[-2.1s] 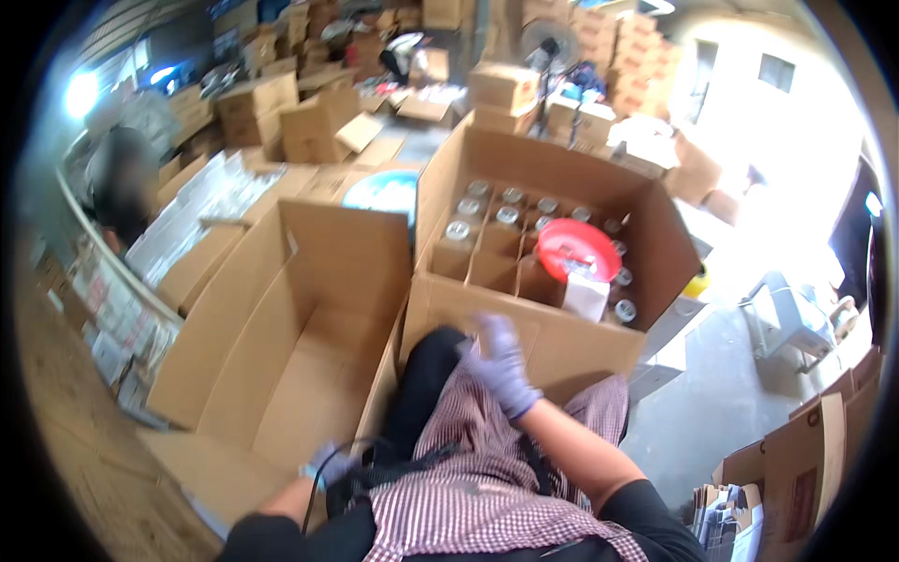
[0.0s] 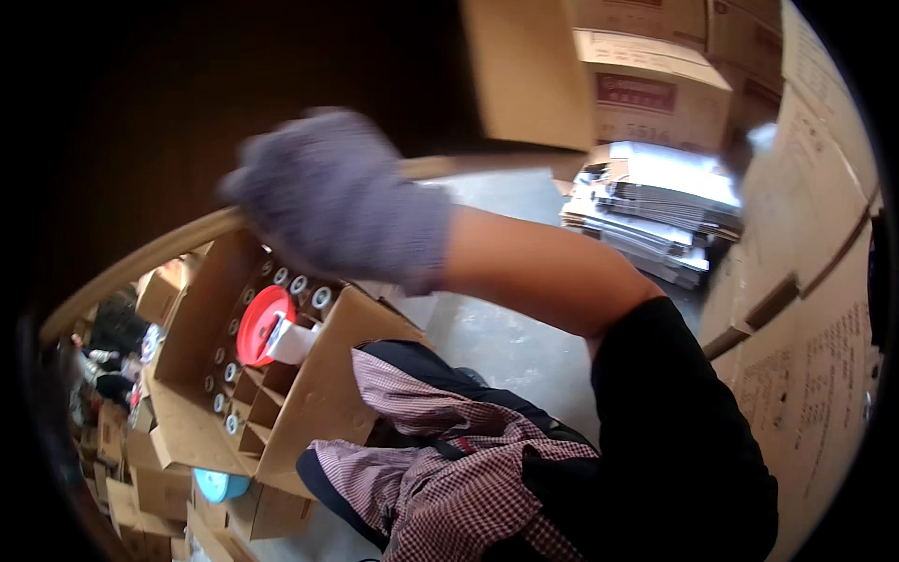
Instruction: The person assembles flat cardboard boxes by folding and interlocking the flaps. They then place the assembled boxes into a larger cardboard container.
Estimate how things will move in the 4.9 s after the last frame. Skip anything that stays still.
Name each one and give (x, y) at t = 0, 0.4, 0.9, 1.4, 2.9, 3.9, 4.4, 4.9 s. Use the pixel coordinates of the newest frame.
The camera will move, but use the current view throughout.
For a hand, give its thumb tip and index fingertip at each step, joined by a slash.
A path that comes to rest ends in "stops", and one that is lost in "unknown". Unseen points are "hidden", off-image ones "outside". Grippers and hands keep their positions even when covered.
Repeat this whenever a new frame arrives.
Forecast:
large empty brown carton: (281, 98) (498, 205) (515, 276) (485, 294) (398, 290) stops
blue basin of white plastic rings: (221, 483) (221, 483) (221, 483) (221, 483) (221, 483) (219, 478) outside (221, 543)
left hand: (67, 309)/(55, 276) (319, 198)/(331, 180) (427, 326)/(432, 322) (441, 346)/(440, 329) (284, 438)/(274, 425) (259, 485)/(254, 481) outside outside
right hand: (268, 240)/(265, 219) (610, 300)/(608, 268) (546, 386)/(554, 373) (500, 370)/(504, 362) (457, 327)/(445, 314) (368, 378)/(364, 374) (363, 391)/(358, 386) (301, 471)/(285, 456)

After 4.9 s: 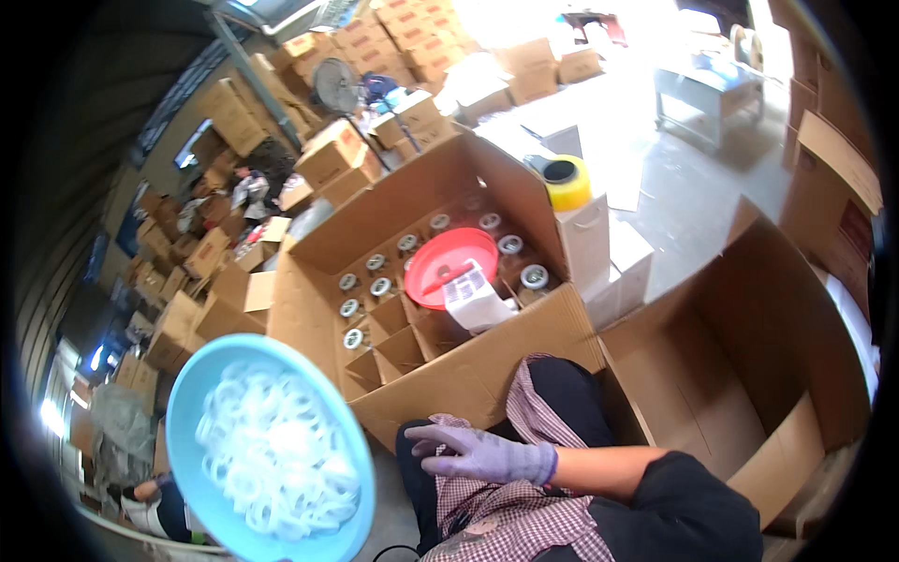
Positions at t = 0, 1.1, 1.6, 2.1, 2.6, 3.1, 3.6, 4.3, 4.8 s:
blue basin of white plastic rings: (271, 452) hidden hidden (572, 369) (578, 370) (566, 381) (597, 375) (562, 390) (568, 376)
brown carton of wrapped pastel flasks: (319, 415) (319, 415) (315, 364) (304, 380) (313, 461) (342, 540) (309, 538) (333, 504) (337, 496)
left hand: (292, 560)/(289, 538) (368, 415)/(362, 405) (332, 367)/(336, 376) (342, 393)/(344, 406) (360, 527)/(355, 525) outside outside (445, 502)/(434, 487) (367, 477)/(338, 478)

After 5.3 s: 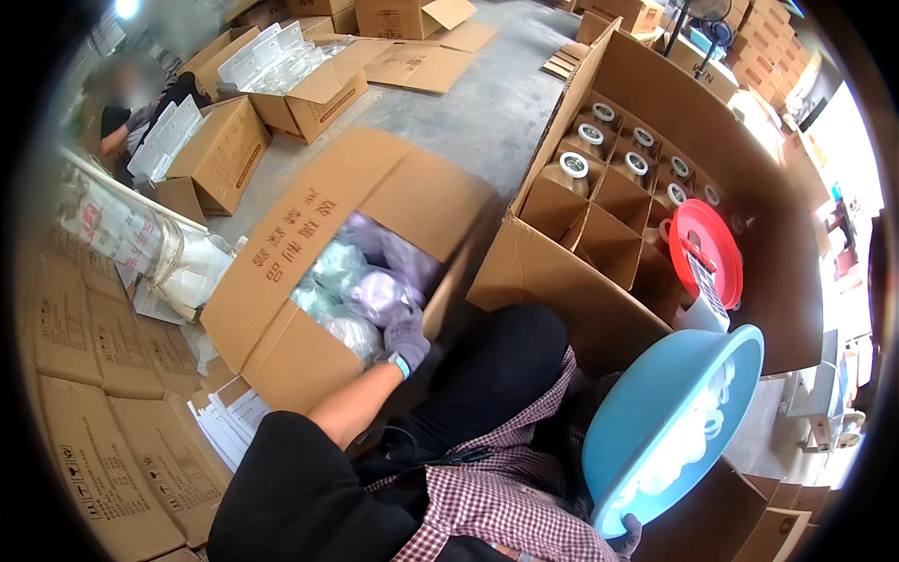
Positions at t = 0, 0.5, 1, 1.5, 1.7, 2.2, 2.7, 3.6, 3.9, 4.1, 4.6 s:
blue basin of white plastic rings: (671, 429) (667, 413) (663, 415) (652, 419) (647, 419) (658, 428) (659, 414) (665, 420) (659, 413) (659, 403) (660, 397)
brown carton of wrapped pastel flasks: (351, 274) (362, 282) (361, 295) (494, 470) (437, 395) (394, 321) (362, 286) (333, 305) (342, 275) (340, 265) (332, 263)
left hand: (418, 336)/(416, 316) (452, 322)/(449, 311) (402, 356)/(390, 348) (344, 367)/(321, 373) (262, 444)/(260, 452) (409, 345)/(392, 333) (427, 350)/(410, 342) (402, 245)/(398, 258) (403, 224)/(405, 242) (400, 207)/(410, 217) (436, 202)/(429, 194)
right hand: (630, 517)/(617, 503) (632, 509)/(617, 493) (632, 511)/(624, 482) (620, 518)/(605, 494) (614, 521)/(597, 497) (622, 523)/(610, 493) (621, 513)/(611, 492) (634, 520)/(618, 504) (627, 518)/(613, 502) stops

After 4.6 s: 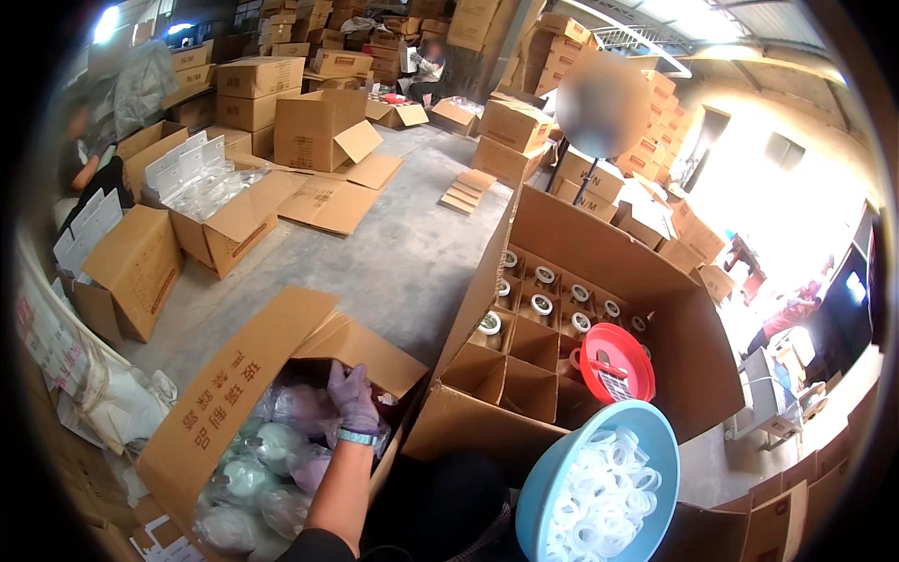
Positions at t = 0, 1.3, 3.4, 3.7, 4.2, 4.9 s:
blue basin of white plastic rings: (600, 489) (569, 498) (697, 301) (681, 292) (743, 345) (728, 321)
brown carton of wrapped pastel flasks: (281, 436) (344, 390) (673, 472) (673, 472) (304, 505) (253, 473)
left hand: (362, 364)/(354, 356) (368, 292)/(359, 267) (288, 452)/(271, 413) (298, 460)/(280, 421) (265, 542)/(250, 519) outside
right hand: outside outside (723, 329)/(714, 335) (731, 324)/(723, 334) (756, 408)/(750, 384) (508, 512)/(498, 489)

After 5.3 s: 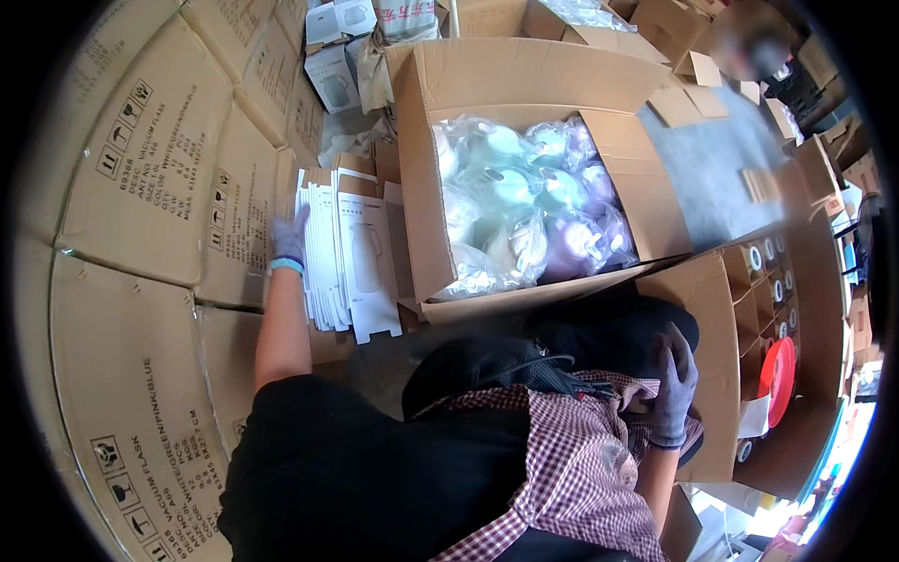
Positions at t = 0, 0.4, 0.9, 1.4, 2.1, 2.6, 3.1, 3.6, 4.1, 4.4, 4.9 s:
stack of flat white boxes: (344, 256) (354, 250) (390, 215) (385, 237) (339, 263) (244, 87) (833, 295) (795, 364) (742, 348) (752, 369) (799, 335)
white flask product box: hidden hidden hidden hidden hidden hidden hidden hidden hidden (723, 375) (724, 398)
left hand: (306, 206)/(295, 209) (358, 239)/(315, 253) (413, 225)/(366, 213) (398, 225)/(356, 219) (334, 230)/(327, 221) (149, 89)/(155, 6) unknown
right hand: (666, 349)/(669, 327) (658, 354)/(661, 336) (636, 350)/(641, 330) (638, 361)/(643, 342) (632, 387)/(635, 363) (617, 308)/(612, 269) (706, 335)/(715, 285) (811, 451)/(802, 425) (744, 429)/(765, 424) (685, 474)/(701, 458) (669, 492)/(689, 467)

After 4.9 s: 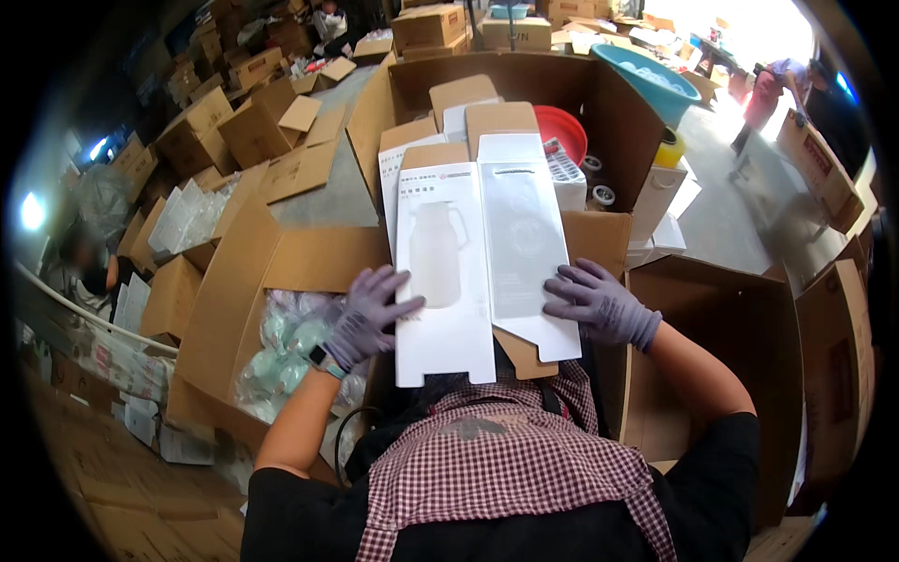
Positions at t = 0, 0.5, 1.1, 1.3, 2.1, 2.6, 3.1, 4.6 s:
stack of flat white boxes: (442, 148) (442, 148) (442, 148) (442, 148) (442, 148) (442, 148) (442, 148) (538, 202)
white flask product box: (480, 253) (377, 132) (500, 330) (513, 327) (533, 287) (479, 229) (654, 260) (700, 359)

